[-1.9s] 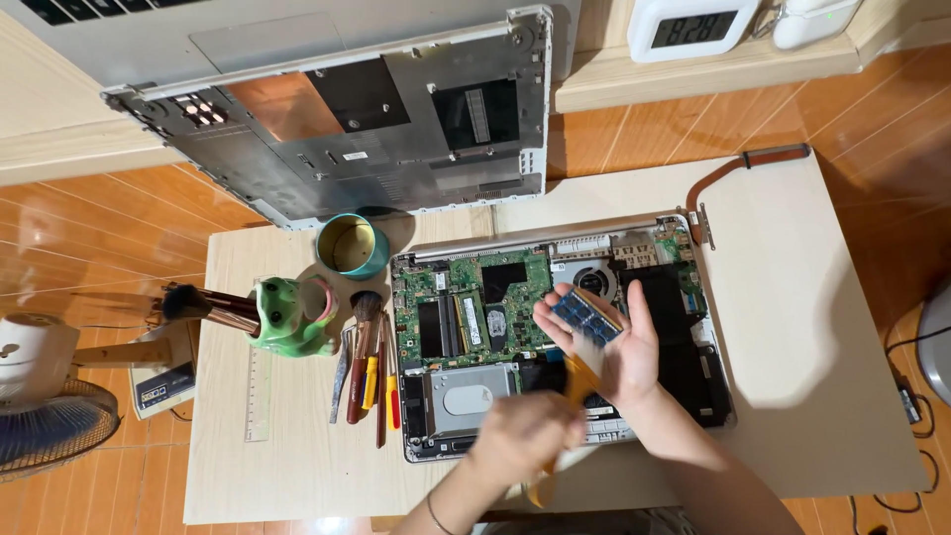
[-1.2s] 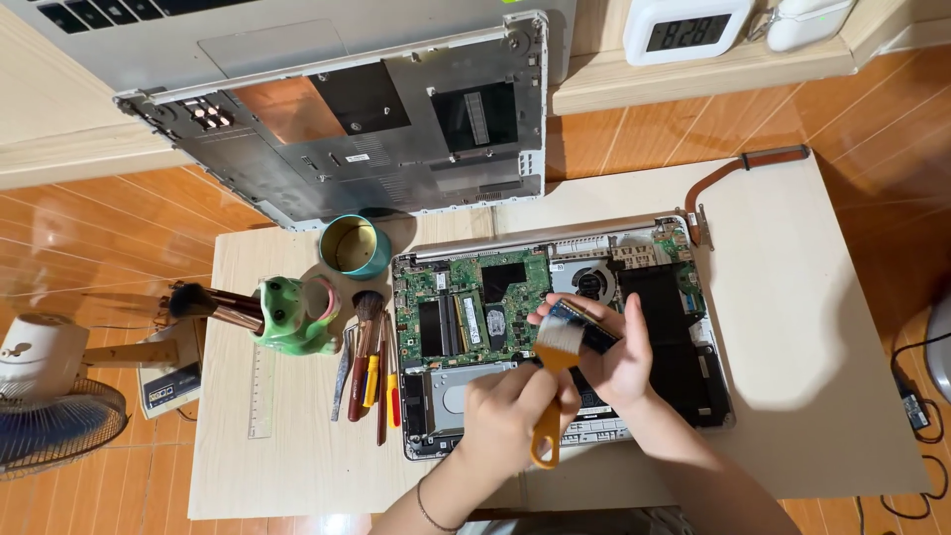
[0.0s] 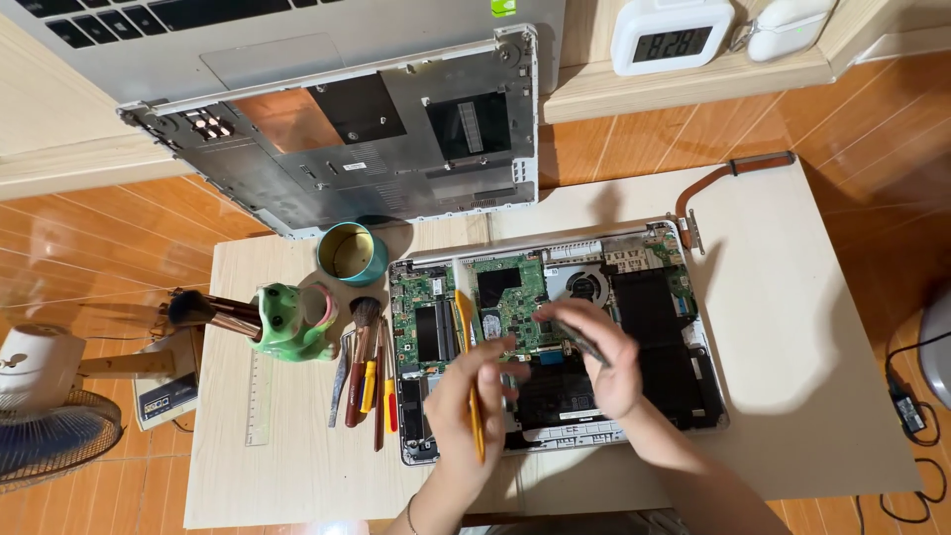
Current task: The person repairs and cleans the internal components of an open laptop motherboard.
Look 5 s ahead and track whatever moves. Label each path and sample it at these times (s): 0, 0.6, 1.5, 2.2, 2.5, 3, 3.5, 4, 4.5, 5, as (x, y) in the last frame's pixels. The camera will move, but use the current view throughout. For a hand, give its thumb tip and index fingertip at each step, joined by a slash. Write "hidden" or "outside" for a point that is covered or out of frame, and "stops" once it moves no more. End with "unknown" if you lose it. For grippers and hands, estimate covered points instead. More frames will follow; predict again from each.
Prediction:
orange-handled flat brush: (471, 361) (503, 333) (584, 416) (535, 370) (534, 367) (549, 390) (463, 396) (446, 396) (396, 324) (356, 364)
blue RAM module: (581, 339) (565, 346) (566, 329) (573, 340) (569, 340) (571, 335) (558, 371) (481, 404) (410, 333) (421, 334)
left hand: (510, 367)/(512, 362) (540, 346)/(522, 348) (564, 409)/(561, 395) (546, 360)/(533, 348) (551, 370)/(536, 360) (570, 390)/(562, 383) (489, 395)/(500, 411) (477, 399)/(478, 403) (410, 323)/(401, 326) (369, 369)/(357, 380)
right hand: (642, 332)/(553, 309) (583, 336)/(543, 305) (616, 296)/(544, 298) (619, 297)/(541, 305) (613, 296)/(536, 310) (620, 295)/(554, 306) (610, 350)/(526, 340) (535, 441)/(483, 372) (520, 426)/(481, 372) (724, 193)/(706, 172)

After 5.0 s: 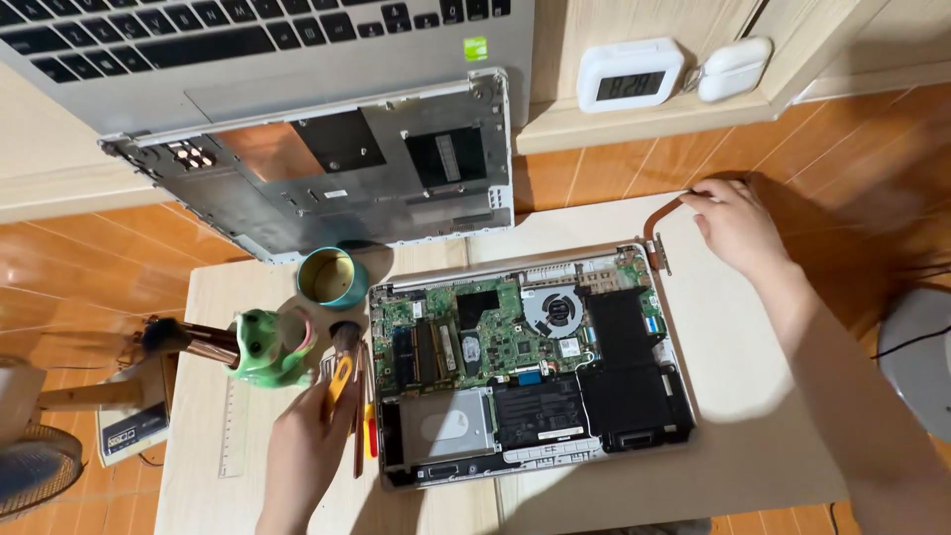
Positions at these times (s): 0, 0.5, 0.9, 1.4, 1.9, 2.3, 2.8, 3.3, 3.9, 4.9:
orange-handled flat brush: (339, 386) (327, 410) (385, 426) (449, 376) (515, 421) (426, 355) (476, 441) (473, 435) (507, 444) (436, 374)
copper heat pipe heatsink: (678, 201) (685, 215) (800, 197) (532, 351) (522, 353) (544, 376) (579, 341) (609, 343) (615, 373) (512, 425)
left hand: (352, 391)/(339, 402) (341, 414)/(330, 421) (407, 421)/(409, 420) (459, 392)/(461, 384) (509, 407)/(510, 402) (440, 366)/(445, 362) (498, 438)/(491, 426) (469, 419)/(477, 417) (519, 410)/(515, 446) (483, 374)/(484, 376)
right hand: (693, 218)/(677, 198) (708, 215)/(694, 207) (806, 231)/(790, 221) (539, 348)/(522, 340) (532, 383)/(519, 373) (549, 373)/(532, 367) (595, 325)/(577, 314) (632, 309)/(622, 326) (647, 303)/(642, 347) (522, 432)/(496, 403)

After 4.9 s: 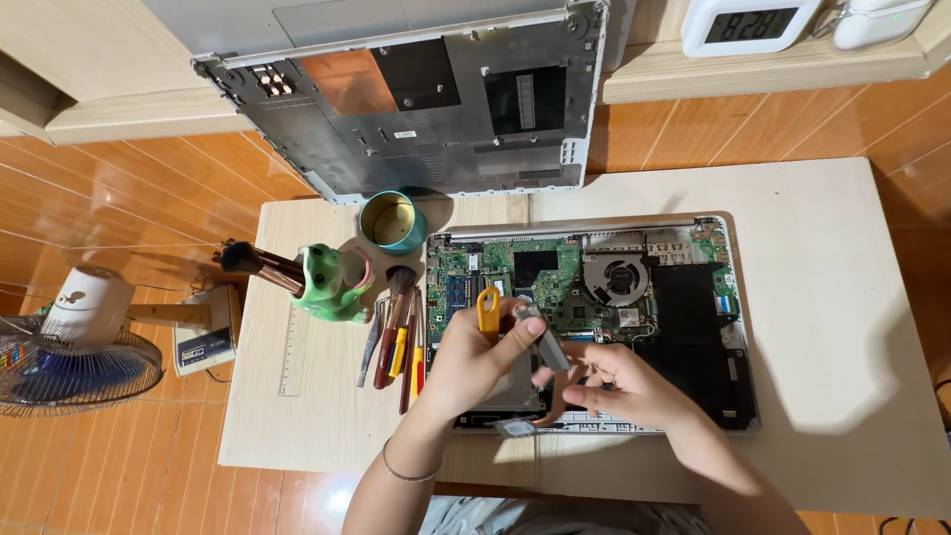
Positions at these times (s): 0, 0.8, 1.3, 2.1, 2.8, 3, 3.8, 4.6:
orange-handled flat brush: (489, 320) (531, 381) (521, 384) (490, 357) (521, 371) (501, 344) (541, 362) (574, 429)
copper heat pipe heatsink: (562, 379) (587, 356) (572, 370) (593, 361) (607, 350) (607, 351) (610, 352) (639, 328)
left hand: (537, 325)/(537, 328) (572, 398)/(533, 382) (557, 375)/(525, 381) (511, 345)/(495, 360) (540, 373)/(521, 375) (531, 357)/(513, 359) (559, 362)/(534, 371) (617, 459)/(571, 434)
right hand: (568, 390)/(543, 359) (582, 349)/(579, 369) (567, 363)/(570, 381) (583, 352)/(571, 366) (597, 341)/(584, 354) (596, 340)/(580, 353) (601, 344)/(588, 360) (655, 306)/(623, 321)

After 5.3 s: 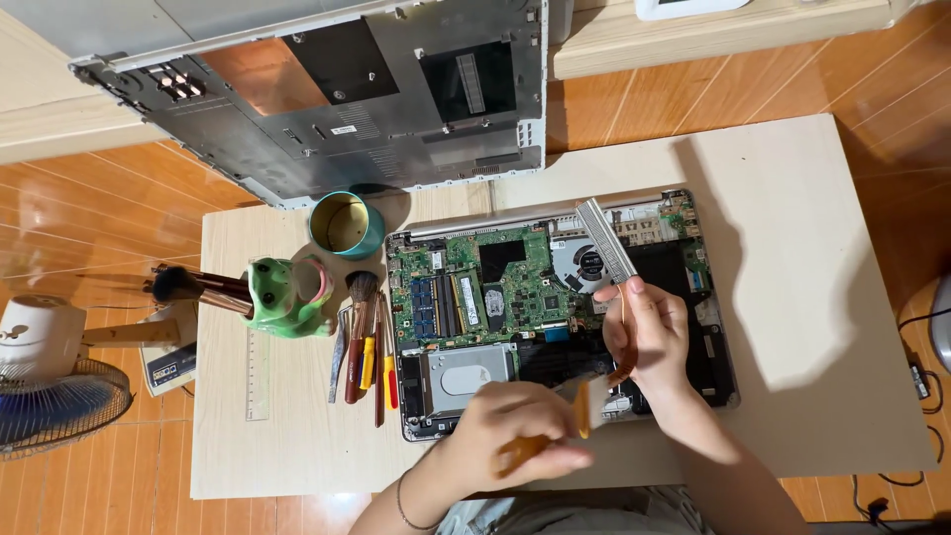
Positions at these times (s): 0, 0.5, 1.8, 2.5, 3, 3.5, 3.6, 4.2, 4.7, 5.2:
orange-handled flat brush: (557, 427) (432, 455) (294, 375) stops
copper heat pipe heatsink: (627, 305) (590, 322) (718, 342) (783, 267) (629, 314) (620, 321) stops
left hand: (580, 439)/(546, 431) (414, 505)/(429, 452) (627, 412)/(629, 383) (541, 349)/(543, 323) (554, 337)/(559, 330) (546, 326)/(540, 320) (544, 294)/(541, 287) (546, 274)/(546, 265) stops
right hand: (641, 283)/(605, 298) (578, 345)/(576, 328) (722, 293)/(711, 290) (755, 249)/(749, 250) (624, 313)/(611, 291) (646, 244)/(642, 225) (646, 243)/(641, 226) (639, 243)/(639, 228) (650, 233)/(644, 224) (638, 237)/(637, 227)

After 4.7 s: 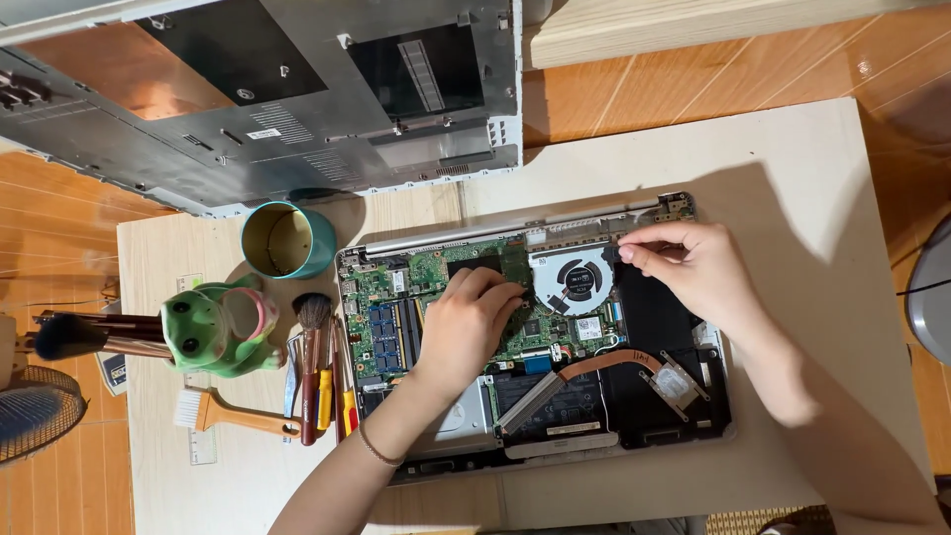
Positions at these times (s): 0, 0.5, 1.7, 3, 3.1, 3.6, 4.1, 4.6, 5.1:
left hand: (516, 301)/(516, 290) (515, 304)/(517, 293) (505, 306)/(518, 292) (495, 339)/(514, 291) stops
right hand: (630, 253)/(624, 240) (617, 258)/(616, 246) (616, 259)/(616, 245) (614, 251)/(616, 245) (614, 252)/(614, 242) (604, 258)/(606, 238) (600, 261)/(603, 238) (600, 264)/(596, 236) (573, 297)/(575, 259)

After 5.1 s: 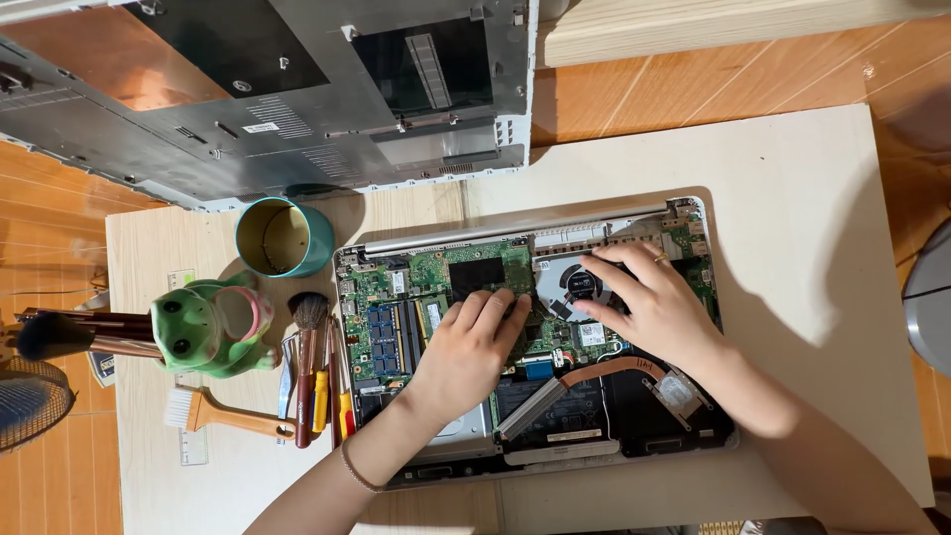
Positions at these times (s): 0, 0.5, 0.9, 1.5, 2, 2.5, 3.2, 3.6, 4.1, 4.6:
copper heat pipe heatsink: (599, 369) (599, 369) (599, 369) (599, 369) (599, 369) (599, 369) (599, 369) (594, 365) (599, 375) (762, 173)
round teal tin: (284, 238) (284, 238) (284, 238) (284, 238) (284, 238) (284, 238) (311, 247) (475, 297) (478, 291) (477, 288)
left hand: (500, 342)/(521, 296) (495, 338)/(527, 295) (495, 341)/(525, 294) (510, 295)/(515, 245) (216, 431)/(211, 411) (229, 401)/(228, 389) (329, 313)/(334, 280) (452, 363)/(460, 331) (452, 358)/(466, 323) (446, 355)/(465, 320)
right hand: (581, 301)/(584, 262) (582, 306)/(583, 249) (579, 305)/(579, 252) (584, 302)/(569, 268) (574, 303)/(558, 265) (573, 302)/(556, 266) (633, 374)/(626, 328) (618, 376)/(617, 351) (622, 383)/(622, 361) (790, 194)/(779, 180)

